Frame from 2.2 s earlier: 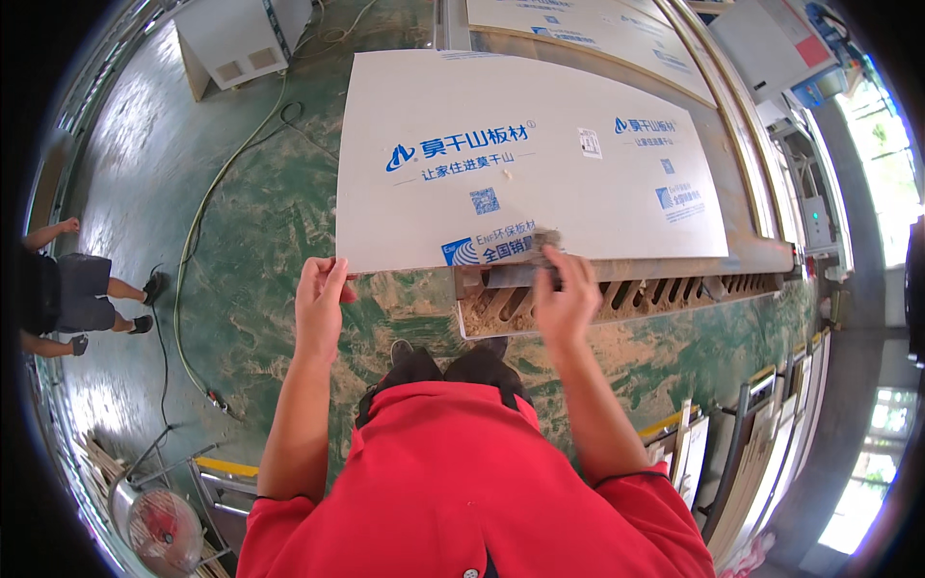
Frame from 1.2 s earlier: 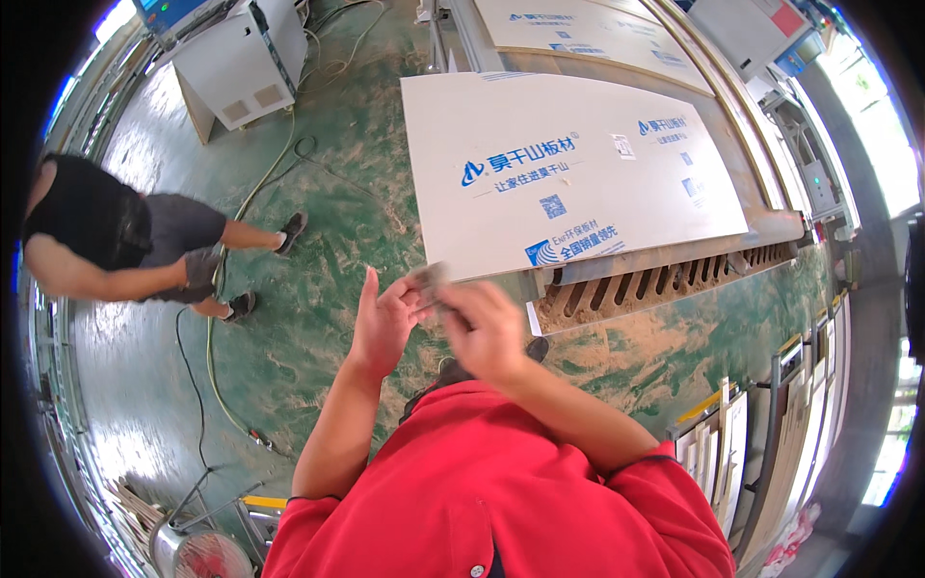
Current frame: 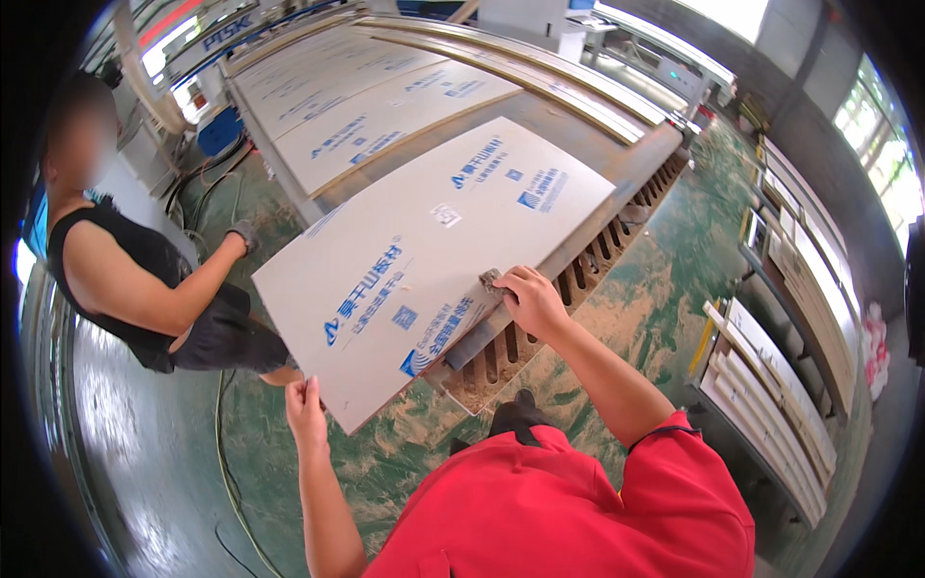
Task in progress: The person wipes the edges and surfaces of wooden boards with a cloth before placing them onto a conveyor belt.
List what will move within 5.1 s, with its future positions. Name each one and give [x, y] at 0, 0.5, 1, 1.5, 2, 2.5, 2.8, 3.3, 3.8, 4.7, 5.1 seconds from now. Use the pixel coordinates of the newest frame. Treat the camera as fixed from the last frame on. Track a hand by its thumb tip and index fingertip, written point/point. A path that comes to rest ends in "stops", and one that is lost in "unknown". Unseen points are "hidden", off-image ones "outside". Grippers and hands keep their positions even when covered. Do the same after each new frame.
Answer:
dark grey wiping cloth: [493, 282] [622, 187] [544, 122] [501, 108] [515, 130] [580, 164] [593, 169] [528, 144] [499, 119] [499, 126] [504, 128]
left hand: [310, 379]/[314, 385] [266, 394]/[277, 398] [452, 266]/[419, 247] [484, 278]/[440, 249] stops
right hand: [512, 290]/[504, 282] [625, 187]/[619, 180] [550, 129]/[543, 126] [514, 112]/[506, 110] [526, 129]/[519, 129] [585, 159]/[579, 162] [597, 162]/[589, 163] [537, 146]/[532, 143] [505, 121]/[500, 119] [507, 125]/[501, 125] [514, 128]/[507, 127]

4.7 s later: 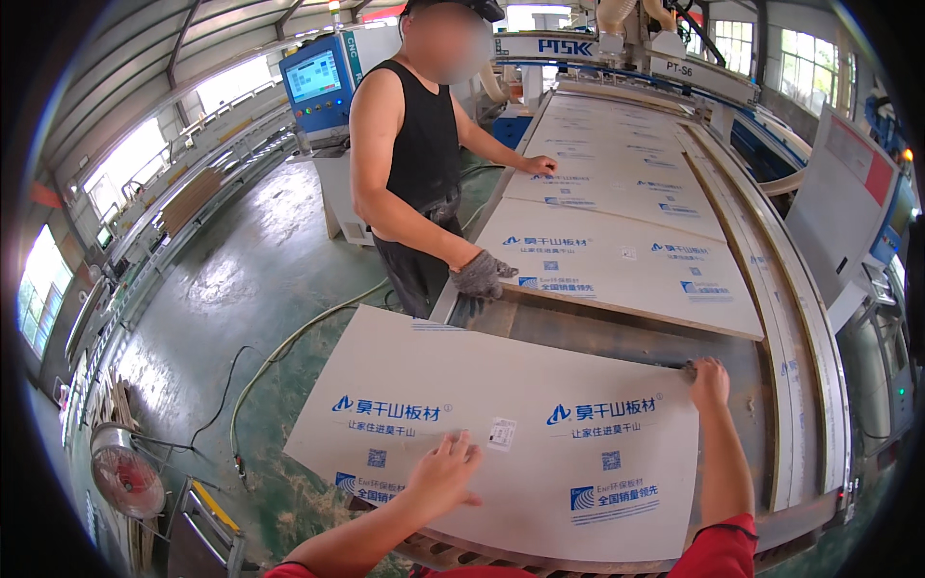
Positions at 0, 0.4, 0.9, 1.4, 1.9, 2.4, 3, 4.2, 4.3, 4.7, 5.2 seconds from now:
dark grey wiping cloth: [691, 371] [691, 381] [705, 417] [713, 479] [725, 507] [718, 479] [705, 483] [701, 485] stops
white board with blue logos: [614, 259] [614, 259] [614, 259] [614, 259] [614, 259] [517, 396] [515, 399] [519, 405] [519, 405] [520, 403] [515, 412]
left hand: [479, 501]/[474, 452] [480, 499]/[476, 450] [484, 499]/[474, 452] [423, 496]/[428, 482] [377, 471]/[376, 459] [345, 432]/[329, 414] [345, 430]/[315, 404] [345, 434]/[319, 401] [346, 434]/[319, 400] [349, 435]/[321, 397] [341, 438]/[317, 401]
right hand: [699, 377]/[695, 372] [698, 388]/[694, 381] [715, 423]/[711, 414] [716, 485]/[717, 472] [727, 511]/[732, 496] [721, 478]/[723, 466] [707, 478]/[708, 467] [704, 481]/[706, 470] [704, 480]/[705, 471] [705, 477]/[706, 473] [703, 485]/[703, 482]

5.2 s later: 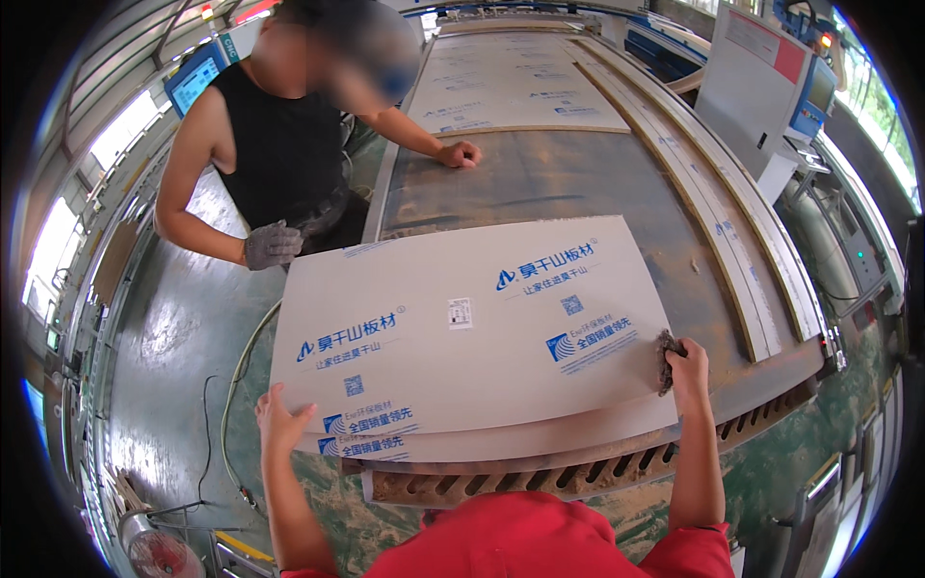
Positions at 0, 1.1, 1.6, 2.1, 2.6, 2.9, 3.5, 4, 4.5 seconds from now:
dark grey wiping cloth: [668, 358] [597, 216] [491, 224] [599, 217] [581, 217] [572, 217] [587, 218] [545, 218] [628, 203]
left hand: [314, 411]/[280, 383] [463, 443]/[440, 397] [462, 440]/[439, 395] [466, 440]/[436, 401] [464, 442]/[437, 398] [459, 436]/[441, 394] [457, 442]/[436, 399] [458, 440]/[435, 397] [464, 439]/[440, 396]
right hand: [673, 353]/[672, 350] [598, 219]/[599, 218] [497, 228]/[494, 226] [607, 223]/[604, 223] [593, 224]/[587, 225] [587, 220]/[588, 223] [589, 221]/[588, 225] [554, 220]/[551, 222] [637, 210]/[624, 203]

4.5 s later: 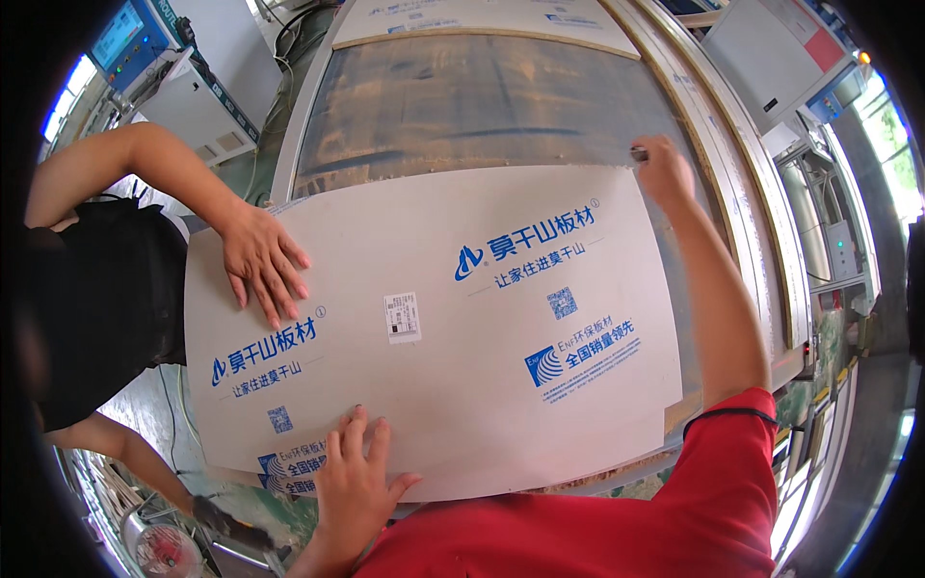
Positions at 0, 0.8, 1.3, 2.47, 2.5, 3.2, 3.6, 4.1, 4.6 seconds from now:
dark grey wiping cloth: [639, 153] [603, 186] [617, 183] [658, 182] [654, 184] [654, 185] [637, 190] stops
right hand: [649, 164]/[632, 151] [594, 151]/[592, 152] [597, 165]/[594, 165] [636, 159]/[637, 153] [632, 161]/[632, 155] [631, 152]/[633, 153] [624, 161]/[623, 160] stops

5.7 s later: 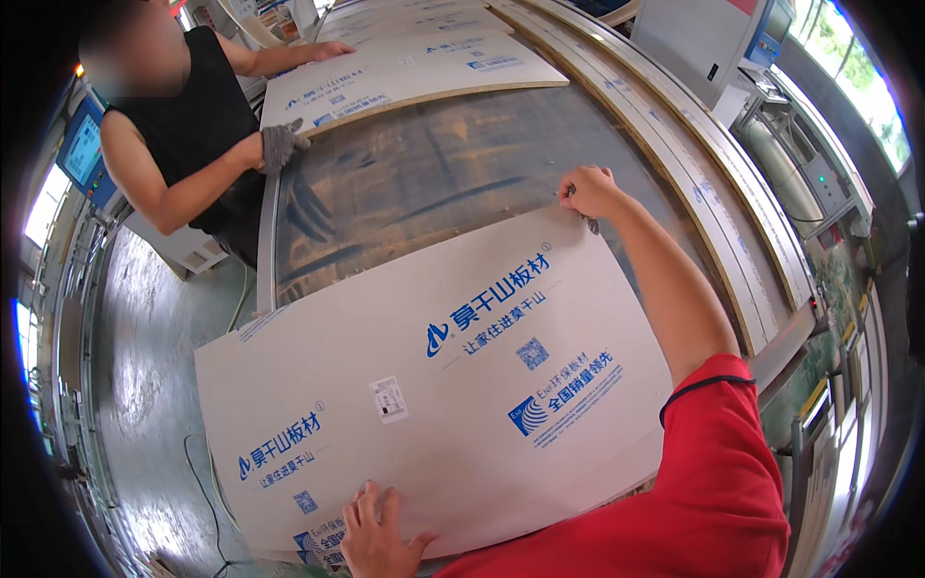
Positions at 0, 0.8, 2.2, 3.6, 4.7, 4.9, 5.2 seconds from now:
dark grey wiping cloth: [588, 217] [553, 214] [607, 542] outside [628, 404] [603, 400] [602, 391]
left hand: [429, 536]/[392, 491] [430, 534]/[397, 493] outside/[451, 573] [374, 574]/[379, 574] [410, 564]/[412, 564] [422, 571]/[424, 572] [419, 564]/[421, 564]
right hand: [566, 198]/[565, 197] [521, 194]/[531, 197] [608, 541]/[595, 528] outside [625, 420]/[627, 399] [602, 422]/[600, 399] [602, 421]/[596, 396]

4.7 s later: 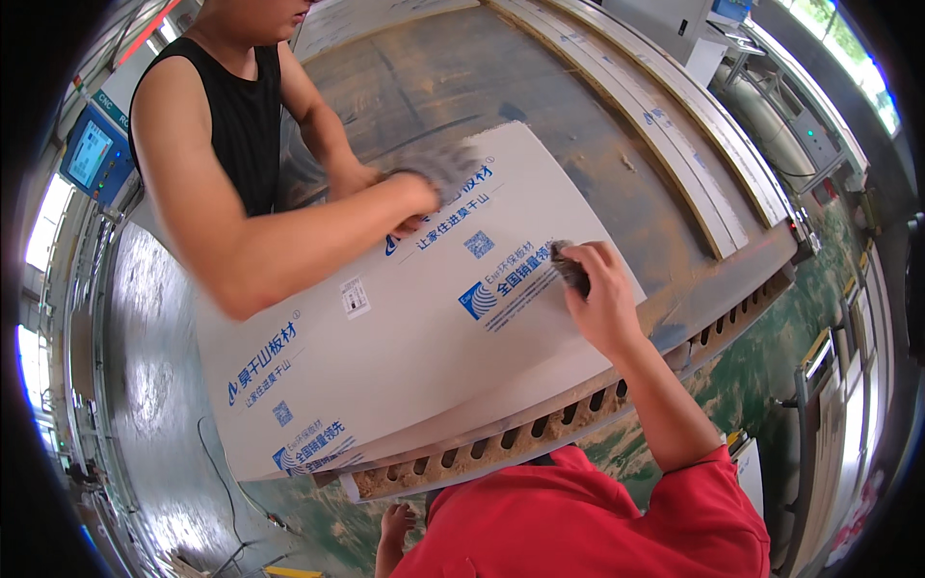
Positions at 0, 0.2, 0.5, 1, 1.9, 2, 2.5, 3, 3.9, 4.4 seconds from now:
dark grey wiping cloth: [569, 267] [548, 270] [548, 263] [546, 266] [554, 262] stops
left hand: [406, 505]/[409, 506] [418, 513]/[421, 515] [415, 504]/[418, 505] [307, 523]/[312, 524] [343, 450]/[293, 417] stops
right hand: [572, 287]/[566, 260] [552, 295]/[545, 267] [553, 294]/[541, 266] [554, 297]/[542, 267] [564, 289]/[551, 262] stops

